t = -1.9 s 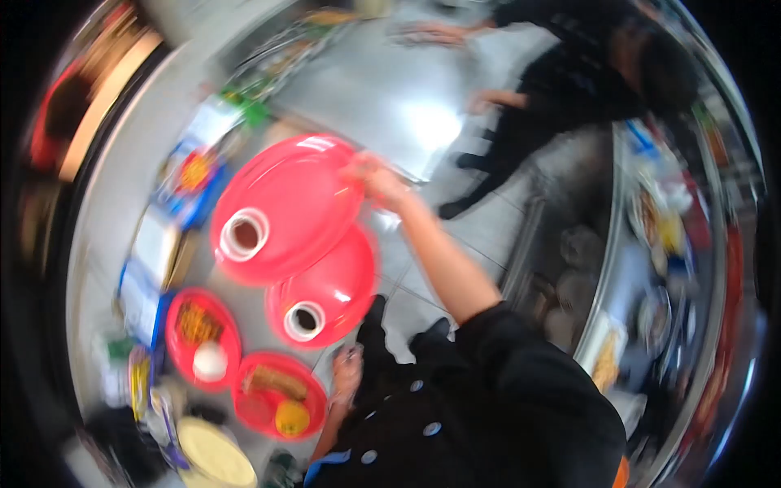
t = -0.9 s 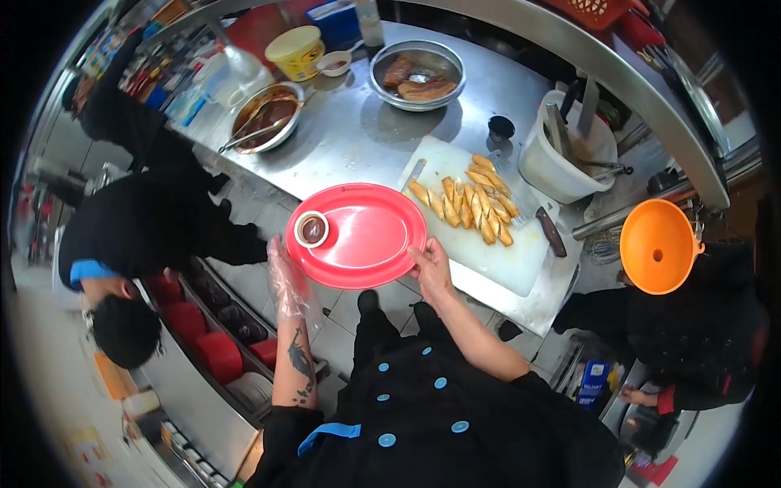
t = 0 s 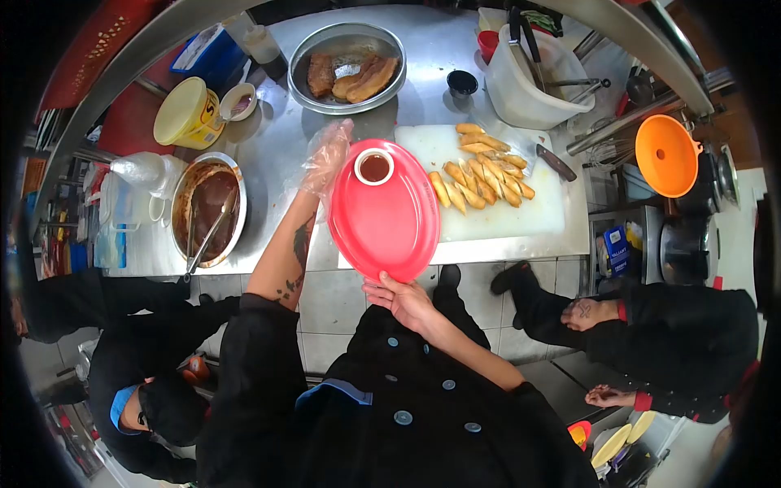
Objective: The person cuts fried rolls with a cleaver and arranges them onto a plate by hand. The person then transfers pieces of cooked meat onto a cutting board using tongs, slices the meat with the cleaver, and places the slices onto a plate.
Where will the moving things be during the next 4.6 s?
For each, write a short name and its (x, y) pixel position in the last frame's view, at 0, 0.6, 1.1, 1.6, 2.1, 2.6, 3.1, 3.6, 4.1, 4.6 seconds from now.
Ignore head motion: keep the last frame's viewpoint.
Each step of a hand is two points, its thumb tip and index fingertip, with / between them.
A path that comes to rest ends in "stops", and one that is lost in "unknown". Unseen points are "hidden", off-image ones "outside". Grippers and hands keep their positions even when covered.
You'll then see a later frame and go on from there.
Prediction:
cleaver with dark handle: (532, 146) (532, 146) (515, 147) (509, 140) (514, 154) (509, 151) (490, 189) (455, 207) (546, 179) (539, 172)
pile of cut fried rolls: (483, 171) (483, 171) (483, 171) (499, 162) (486, 170) (482, 168) (447, 187) (382, 193) (477, 183) (477, 183)
left hand: (346, 122)/(348, 129) (344, 140)/(347, 139) (483, 147)/(470, 125) (496, 145)/(485, 114) (508, 153)/(481, 112) (519, 160)/(486, 114) (480, 197)/(440, 168) (400, 205)/(365, 191) (385, 214)/(361, 195) (495, 219)/(483, 181)
right hand: (383, 271)/(374, 269) (458, 269)/(450, 275) (551, 168)/(547, 143) (547, 154)/(538, 134) (545, 161)/(535, 142) (542, 158)/(533, 139) (536, 186)/(520, 165) (510, 198)/(503, 182) (594, 209)/(590, 188) (579, 212)/(579, 191)

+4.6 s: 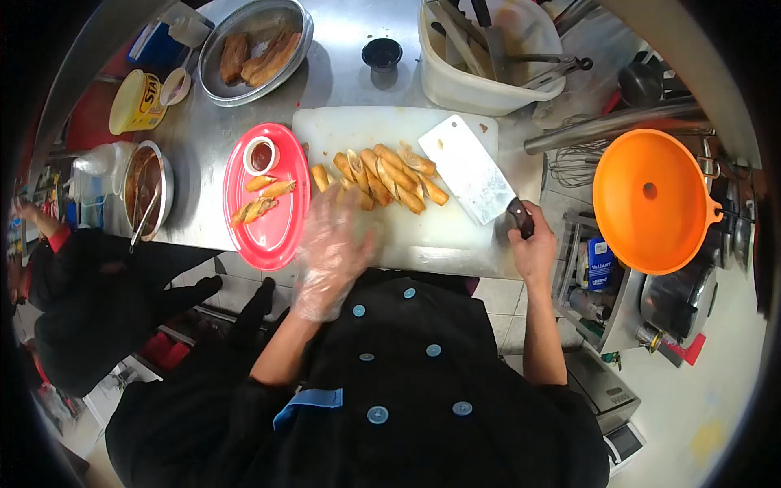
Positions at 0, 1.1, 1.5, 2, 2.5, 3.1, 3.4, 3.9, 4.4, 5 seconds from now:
cleaver with dark handle: (470, 171) (450, 168) (431, 160) (287, 217) (239, 204) (354, 160) (383, 168) (449, 178) (414, 170) (411, 169)
pile of cut fried rolls: (381, 177) (409, 164) (400, 153) (274, 220) (258, 220) (247, 216) (249, 219) (261, 197) (264, 210) (264, 210)
left hand: (369, 230)/(350, 187) (418, 191)/(413, 136) (410, 186)/(389, 128) (297, 240)/(248, 215) (284, 243)/(236, 226) (255, 248)/(244, 222) (212, 225)/(205, 214) (289, 214)/(284, 214) (373, 207)/(344, 159) (379, 182)/(367, 144)
right hand: (515, 231)/(524, 204) (496, 204)/(497, 176) (496, 193)/(489, 163) (360, 202)/(338, 180) (323, 161)/(292, 154) (442, 197)/(435, 167) (459, 217)/(455, 186) (505, 235)/(507, 210) (477, 215)/(480, 188) (467, 202)/(466, 177)

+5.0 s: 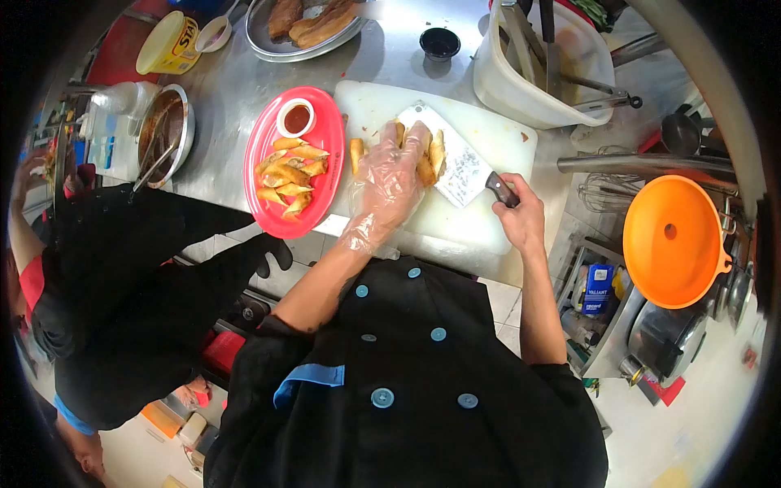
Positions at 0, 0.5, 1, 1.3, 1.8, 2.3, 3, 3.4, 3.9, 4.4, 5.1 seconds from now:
cleaver with dark handle: (454, 161) (407, 152) (277, 185) (271, 171) (322, 154) (393, 149) (422, 178) (414, 172) (296, 161) (279, 113) (448, 140)
left hand: (418, 168)/(415, 128) (371, 176)/(351, 125) (273, 209)/(246, 175) (266, 211)/(242, 177) (266, 205)/(255, 201) (266, 218)/(259, 223) (373, 195)/(359, 153) (379, 189)/(356, 151) (294, 176)/(277, 164) (251, 189)/(243, 187) (226, 207)/(224, 209)
right hand: (497, 204)/(500, 180) (483, 186)/(479, 154) (356, 193)/(340, 162) (368, 185)/(351, 149) (424, 191)/(418, 153) (477, 202)/(477, 171) (481, 232)/(483, 205) (477, 222)/(477, 194) (392, 175)/(375, 142) (391, 141)/(382, 104) (500, 201)/(505, 176)

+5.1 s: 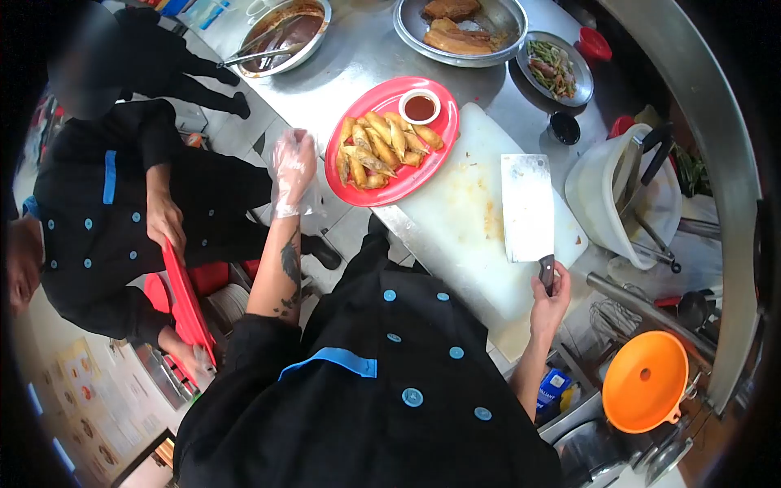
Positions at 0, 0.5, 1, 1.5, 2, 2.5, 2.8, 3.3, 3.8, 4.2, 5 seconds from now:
red oval plate with sauce cup: (392, 142) (387, 145) (370, 155) (347, 155) (323, 177) (291, 196) (261, 216) (211, 327) (211, 327) hidden hidden
cleaver with dark handle: (527, 209) (534, 221) (531, 205) (524, 193) (523, 194) (523, 194) (523, 194) (523, 194) (529, 199) (485, 224) (458, 224)
pile of cut fried rolls: (383, 148) (378, 150) (362, 158) (337, 161) (306, 188) (276, 213) (243, 231) (190, 338) (190, 338) hidden hidden
left hand: (309, 138)/(304, 137) (334, 184)/(338, 170) (331, 194)/(335, 170) (308, 209)/(306, 181) (303, 228)/(300, 196) (293, 229)/(295, 200) (277, 249)/(273, 224) (373, 308)/(372, 301) (407, 166)/(408, 141) (430, 161)/(445, 139) (438, 182)/(448, 172)
right hand: (533, 278)/(549, 262) (540, 294)/(551, 279) (542, 274)/(550, 259) (544, 254)/(560, 237) (428, 132)/(407, 127) (396, 122)/(384, 117) (384, 144)/(374, 134) (303, 346)/(301, 328) (536, 275)/(546, 261) (447, 292)/(461, 286) (403, 266)/(417, 272)

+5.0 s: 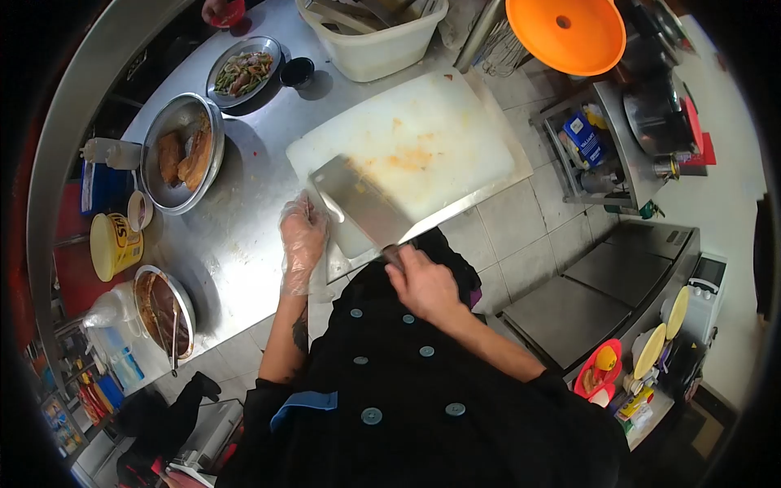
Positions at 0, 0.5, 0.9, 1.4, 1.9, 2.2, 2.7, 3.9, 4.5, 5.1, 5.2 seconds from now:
cleaver with dark handle: (361, 204) (350, 210) (447, 150) (487, 131) (502, 155) (546, 148) (395, 8) (416, 147) stops
left hand: (320, 213)/(314, 200) (321, 217)/(314, 199) (320, 215)/(306, 194) (294, 210)/(280, 201) (244, 198)/(240, 192) (256, 204)/(255, 196) (274, 159)/(275, 152) (315, 11)/outside (351, 13)/(362, 3) outside outside
right hand: (391, 269)/(403, 256) (384, 272)/(393, 257) (465, 216)/(474, 207) (523, 195)/(527, 181) (527, 217)/(530, 208) (551, 200)/(550, 204) (440, 72)/(429, 79) (468, 207)/(470, 201) (479, 206)/(478, 187) (482, 200)/(479, 185) (479, 197)/(477, 183)

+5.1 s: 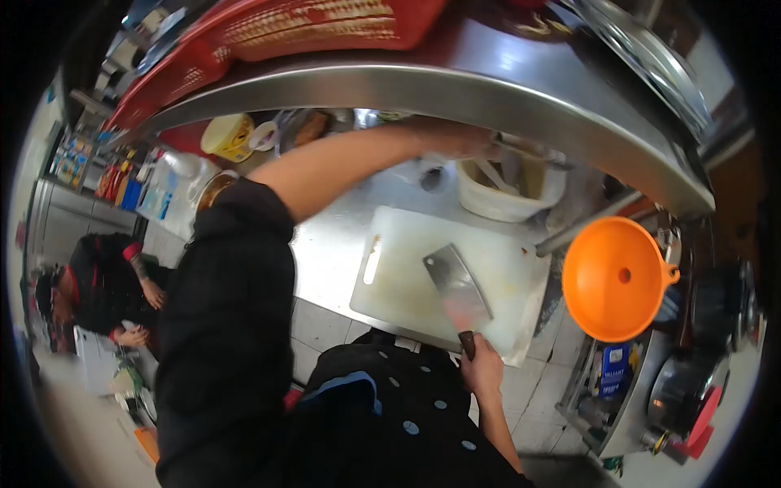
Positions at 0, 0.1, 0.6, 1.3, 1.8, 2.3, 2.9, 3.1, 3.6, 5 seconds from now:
cleaver with dark handle: (458, 287) (456, 287) (460, 286) (453, 281) (451, 281) (374, 156) (410, 161) (411, 162) (412, 162) (446, 250)
metal tongs: (525, 149) (497, 139) (285, 141) (291, 145) (278, 154) (290, 160) (305, 189) (314, 193) (320, 195) (380, 268)
steel bowl of fried pork: (307, 128) (307, 128) (307, 128) (307, 128) (307, 128) (307, 128) (334, 174) (335, 176) (339, 177) (347, 178)
long strip of fried pork: (325, 156) (325, 156) (325, 156) (325, 156) (325, 156) (325, 156) (325, 156) (325, 156) (370, 196) (425, 255)
left hand: (477, 135)/(484, 117) (497, 136)/(502, 130) (272, 157)/(259, 162) (266, 146)/(266, 138) (261, 154)/(258, 157) (272, 164)/(269, 165) (291, 197)/(286, 189) (298, 200)/(291, 192) (306, 201)/(304, 189) (353, 286)/(347, 282)
right hand: (464, 354)/(471, 343) (462, 349)/(470, 340) (462, 351)/(472, 342) (446, 345)/(459, 340) (442, 344)/(453, 338) (354, 194)/(369, 192) (377, 203)/(390, 203) (377, 209)/(388, 215) (375, 210)/(389, 211) (438, 311)/(453, 316)

